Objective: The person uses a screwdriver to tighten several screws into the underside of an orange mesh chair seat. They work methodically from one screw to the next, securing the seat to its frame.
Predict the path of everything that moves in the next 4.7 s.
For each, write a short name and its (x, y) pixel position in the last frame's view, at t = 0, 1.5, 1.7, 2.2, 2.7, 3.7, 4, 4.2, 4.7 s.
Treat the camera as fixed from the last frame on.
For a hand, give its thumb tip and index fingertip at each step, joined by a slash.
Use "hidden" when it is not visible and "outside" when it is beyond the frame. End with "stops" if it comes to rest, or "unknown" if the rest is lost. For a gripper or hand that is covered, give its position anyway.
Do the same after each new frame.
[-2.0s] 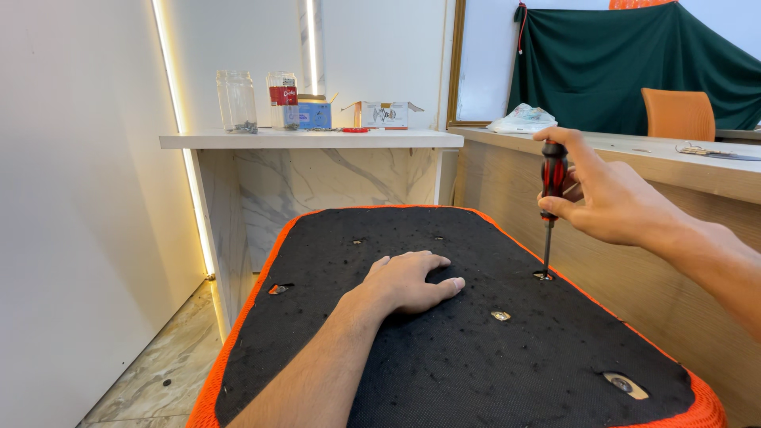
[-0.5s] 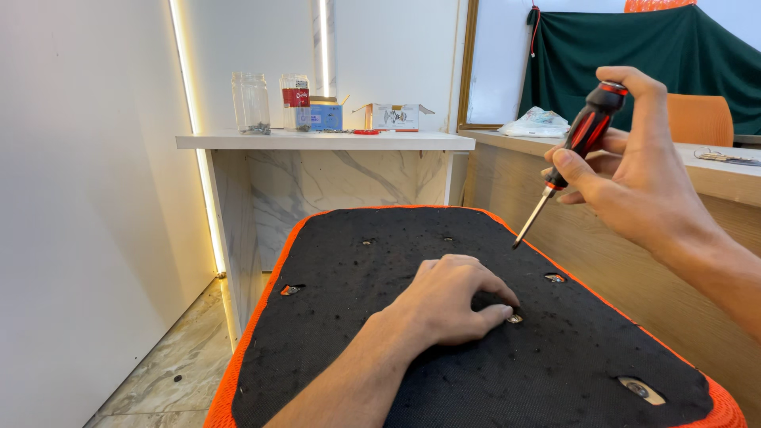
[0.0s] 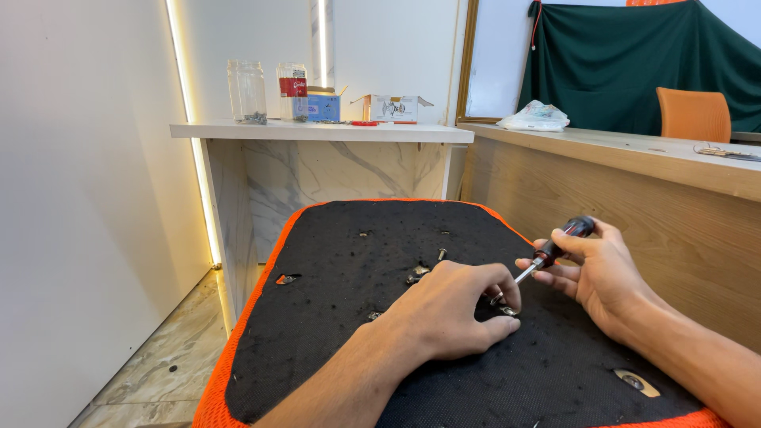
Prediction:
red and black screwdriver: (551, 250) (598, 224) (600, 222) (553, 207) (536, 203) (502, 205) (503, 205) (514, 201) (505, 204)
right hand: (563, 227)/(564, 233) (604, 201)/(653, 149) (610, 202)/(656, 152) (543, 194)/(573, 132) (515, 199)/(524, 121) (491, 212)/(495, 143) (484, 212)/(488, 138) (484, 204)/(484, 130) (471, 206)/(473, 123)

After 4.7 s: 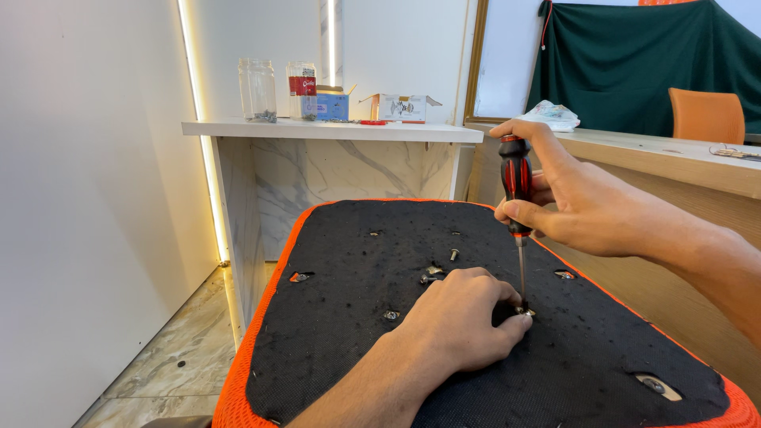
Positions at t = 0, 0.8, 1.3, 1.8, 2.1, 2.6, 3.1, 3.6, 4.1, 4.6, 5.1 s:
red and black screwdriver: (518, 206) (523, 205) (519, 207) (524, 207) (531, 206) (526, 210) (522, 207) (539, 207) (538, 205) (522, 206) (522, 206)
right hand: (484, 207)/(488, 123) (489, 202)/(489, 122) (491, 209)/(492, 131) (510, 217)/(521, 144) (502, 207)/(506, 137) (509, 220)/(523, 147) (512, 219)/(524, 143) (517, 212)/(521, 134) (515, 203)/(512, 124) (497, 218)/(500, 134) (505, 221)/(518, 145)

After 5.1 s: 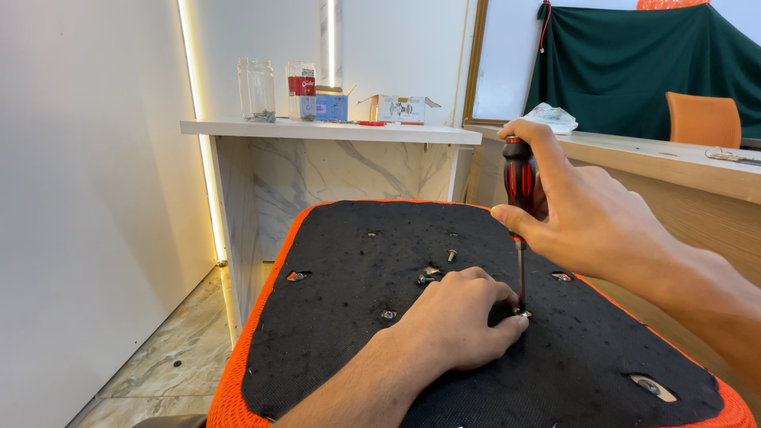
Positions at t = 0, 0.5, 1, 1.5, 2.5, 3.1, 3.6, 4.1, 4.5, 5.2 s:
red and black screwdriver: (520, 206) (523, 207) (535, 202) (522, 205) (534, 207) (512, 209) (516, 207) (533, 207) (524, 207) (525, 204)
right hand: (503, 220)/(516, 144) (504, 211)/(511, 139) (508, 198)/(508, 120) (493, 204)/(492, 125) (524, 216)/(544, 143) (485, 216)/(481, 128) (493, 213)/(497, 133) (517, 208)/(537, 144) (510, 214)/(518, 139) (502, 205)/(507, 120)

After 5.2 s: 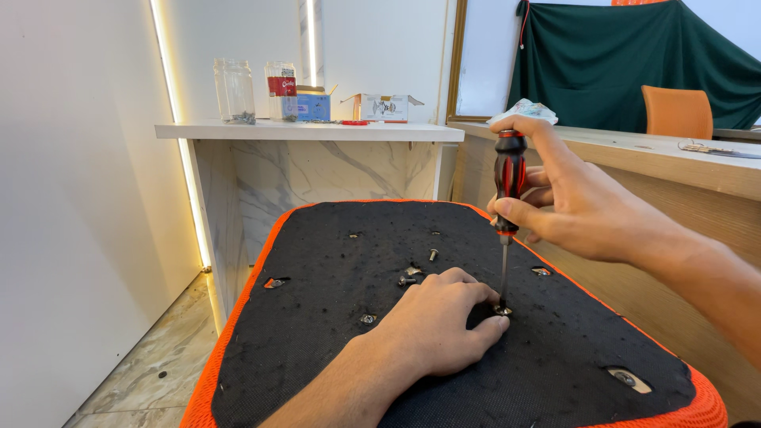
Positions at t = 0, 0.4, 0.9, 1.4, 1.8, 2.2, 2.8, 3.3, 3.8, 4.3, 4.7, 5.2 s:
left hand: (502, 327)/(491, 305) (503, 327)/(492, 305) (503, 329)/(491, 306) (504, 330)/(492, 307) (504, 329)/(492, 305) (505, 329)/(492, 303) (358, 278)/(296, 252) (321, 269)/(282, 294) (293, 267)/(265, 294) (356, 266)/(322, 226) (513, 343)/(477, 304) (513, 346)/(504, 321)
right hand: (483, 205)/(486, 120) (482, 211)/(492, 130) (479, 222)/(490, 139) (484, 209)/(491, 134) (493, 204)/(503, 129) (490, 208)/(506, 127) (493, 211)/(502, 136) (480, 206)/(488, 126) (481, 195)/(485, 118) (492, 201)/(497, 129) (481, 206)/(483, 125) (490, 214)/(505, 137)

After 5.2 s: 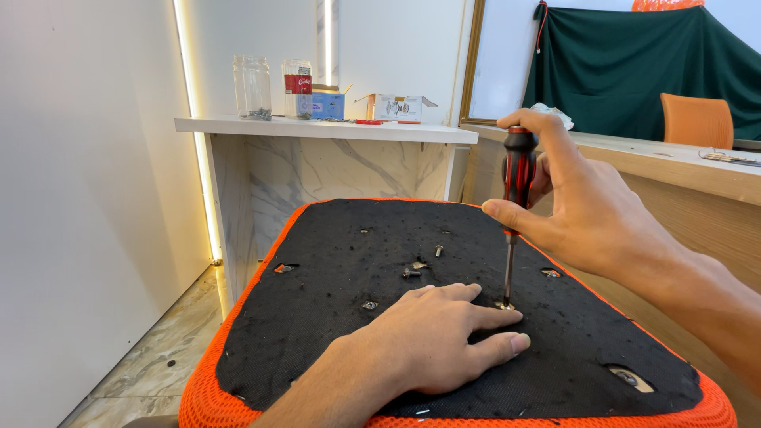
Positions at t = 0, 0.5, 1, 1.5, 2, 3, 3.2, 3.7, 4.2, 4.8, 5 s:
red and black screwdriver: (515, 200) (517, 199) (522, 199) (515, 199) (487, 206) (512, 199) (521, 200) (527, 200) (514, 200) stops
left hand: (523, 344)/(513, 320) (521, 344)/(514, 323) (516, 341)/(475, 304) (510, 339)/(465, 297) (512, 338)/(469, 297) (510, 338)/(473, 297) stops
right hand: (502, 213)/(520, 137) (499, 206)/(510, 128) (502, 202)/(509, 116) (492, 213)/(513, 131) (458, 201)/(465, 130) (489, 203)/(508, 129) (497, 200)/(519, 127) (503, 194)/(508, 117) (502, 214)/(518, 136) (482, 193)/(496, 119) (497, 210)/(512, 133)

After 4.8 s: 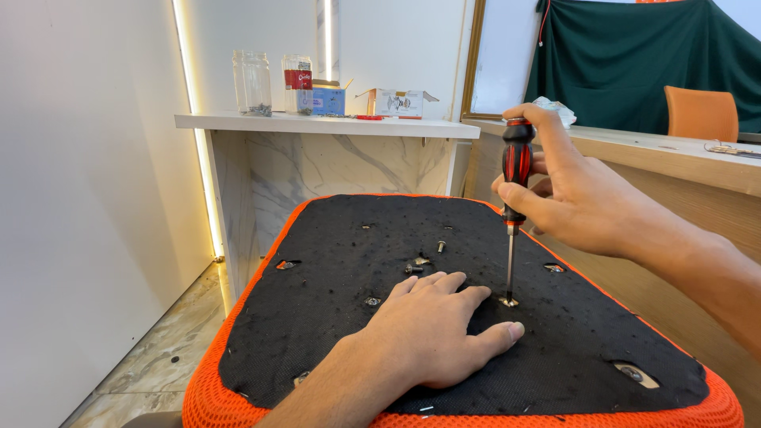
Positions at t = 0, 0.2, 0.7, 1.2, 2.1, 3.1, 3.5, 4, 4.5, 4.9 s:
red and black screwdriver: (515, 193) (512, 192) (506, 194) (524, 191) (492, 200) (400, 193) (394, 194) (382, 192) (388, 196) (410, 198)
left hand: (513, 332)/(478, 293) (515, 333)/(479, 294) (514, 332)/(480, 292) (529, 331)/(501, 303) (369, 305)/(371, 292) (360, 303)/(369, 293) (360, 304)/(367, 292) (388, 277)/(372, 290) (383, 302)/(376, 294) (381, 306)/(380, 292)
right hand: (484, 187)/(498, 112) (499, 205)/(514, 126) (477, 202)/(492, 117) (503, 182)/(518, 119) (497, 170)/(527, 122) (386, 177)/(418, 100) (374, 184)/(406, 102) (367, 185)/(381, 152) (388, 190)/(377, 198) (424, 185)/(397, 186)

